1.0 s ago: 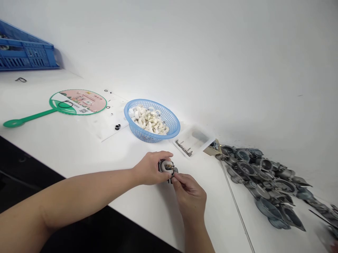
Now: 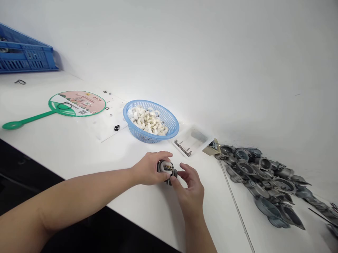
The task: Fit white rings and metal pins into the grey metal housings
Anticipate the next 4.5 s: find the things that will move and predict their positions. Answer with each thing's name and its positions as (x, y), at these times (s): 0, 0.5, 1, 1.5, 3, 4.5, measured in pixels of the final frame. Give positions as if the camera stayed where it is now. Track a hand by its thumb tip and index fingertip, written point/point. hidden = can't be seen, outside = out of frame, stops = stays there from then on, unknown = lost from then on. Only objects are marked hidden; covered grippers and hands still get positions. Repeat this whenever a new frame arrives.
left hand: (167, 175)/(173, 155) (168, 177)/(173, 155) (169, 177)/(173, 156) (168, 178)/(173, 156) (167, 177)/(172, 154) (164, 154)/(160, 142)
right hand: (173, 175)/(180, 164) (172, 175)/(176, 165) (172, 174)/(176, 164) (173, 174)/(176, 166) (167, 185)/(174, 161) (161, 177)/(168, 159)

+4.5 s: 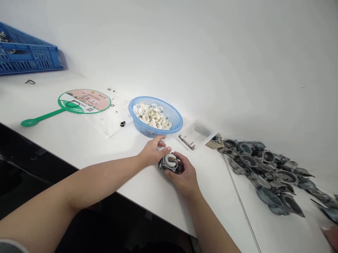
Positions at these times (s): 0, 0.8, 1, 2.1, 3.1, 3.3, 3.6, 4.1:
grey metal housing with white ring: (171, 164) (316, 243) outside outside hidden hidden hidden hidden
left hand: (170, 148)/(165, 136) (168, 153)/(165, 141) (169, 154)/(164, 142) (169, 153)/(166, 145) (174, 156)/(173, 148) (174, 156)/(173, 149) (174, 157)/(172, 149) (175, 161)/(178, 153)
right hand: (167, 168)/(174, 152) (291, 221)/outside (325, 248)/outside (195, 185)/(204, 171) (164, 164)/(159, 156) stops

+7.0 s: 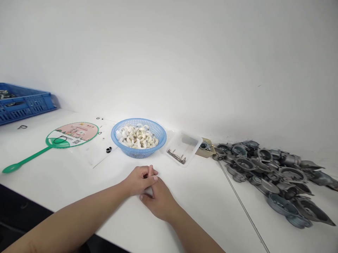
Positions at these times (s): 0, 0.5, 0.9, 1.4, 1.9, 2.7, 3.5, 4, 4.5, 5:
left hand: (157, 177)/(158, 176) (157, 176)/(157, 179) (155, 170)/(156, 180) (150, 181)/(157, 179) (149, 181)/(154, 163) (144, 175)/(148, 162) (146, 170)/(144, 155) (147, 168)/(144, 156) (146, 170)/(146, 165) (144, 168)/(146, 165)
right hand: (144, 194)/(141, 172) (143, 194)/(148, 164) (144, 194)/(143, 174) (146, 190)/(156, 162) (147, 192)/(143, 174) (149, 191)/(144, 177) (149, 188)/(146, 170) stops

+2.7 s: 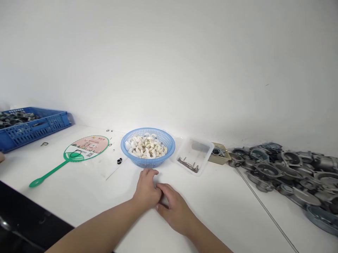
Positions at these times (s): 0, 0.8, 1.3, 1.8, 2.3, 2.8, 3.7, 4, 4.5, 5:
left hand: (155, 187)/(158, 173) (156, 182)/(153, 166) (157, 179)/(153, 167) (156, 182)/(156, 176) stops
right hand: (161, 205)/(155, 189) (161, 202)/(156, 182) (161, 202)/(157, 181) (160, 206)/(157, 183) (160, 205)/(156, 182) (161, 203)/(157, 181) (159, 207)/(156, 184) stops

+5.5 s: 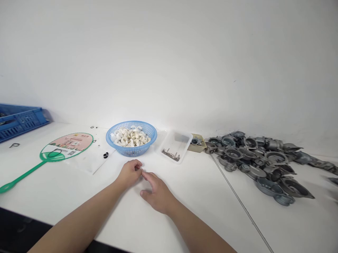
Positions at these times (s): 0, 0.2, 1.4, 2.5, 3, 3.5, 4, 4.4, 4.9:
left hand: (140, 170)/(142, 167) (140, 170)/(142, 167) (142, 167)/(143, 163) (143, 164)/(144, 160) stops
right hand: (143, 192)/(141, 173) (143, 192)/(141, 173) (145, 184)/(143, 168) (144, 180)/(142, 170) stops

